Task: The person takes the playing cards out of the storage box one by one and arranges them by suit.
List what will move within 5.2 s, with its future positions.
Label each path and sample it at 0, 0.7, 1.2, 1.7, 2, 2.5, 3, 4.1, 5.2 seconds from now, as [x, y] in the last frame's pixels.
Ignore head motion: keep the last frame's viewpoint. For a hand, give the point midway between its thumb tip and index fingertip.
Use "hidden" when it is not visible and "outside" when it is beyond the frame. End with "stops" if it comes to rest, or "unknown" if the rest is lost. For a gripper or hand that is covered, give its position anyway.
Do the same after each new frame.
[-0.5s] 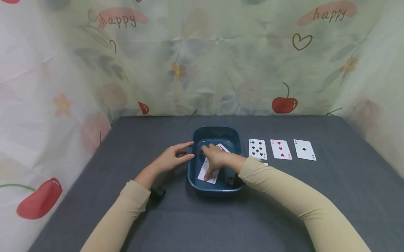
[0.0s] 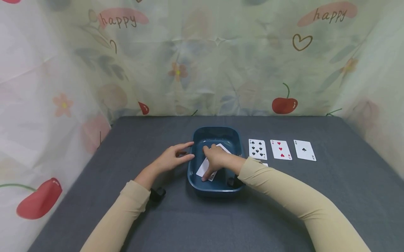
two of diamonds playing card: [208, 169] [207, 167] [207, 167] [207, 168] [208, 169] [209, 170] [209, 169] [207, 171] [237, 147]
right hand: [202, 163] [200, 163] [200, 163] [199, 162] [199, 161] [198, 163] [198, 161] [201, 154] [233, 131]

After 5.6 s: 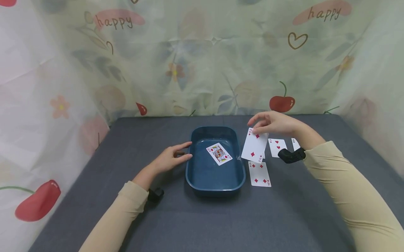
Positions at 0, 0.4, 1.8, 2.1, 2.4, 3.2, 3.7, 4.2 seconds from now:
two of diamonds playing card: [255, 145] [261, 159] [260, 171] [260, 171] [260, 172] stops
right hand: [249, 130] [254, 144] [249, 156] [249, 156] [250, 156] [230, 133] [207, 137] [209, 142]

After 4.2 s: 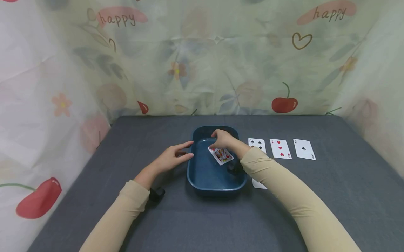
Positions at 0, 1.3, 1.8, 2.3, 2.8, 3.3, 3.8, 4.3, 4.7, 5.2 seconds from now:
queen of diamonds playing card: [221, 154] [212, 156] [210, 153] [207, 146] [219, 138] [236, 138] [249, 144] [263, 154] [261, 171] [261, 174]
right hand: [211, 141] [206, 152] [204, 149] [204, 143] [215, 137] [231, 137] [244, 143] [256, 154] [254, 169] [255, 171]

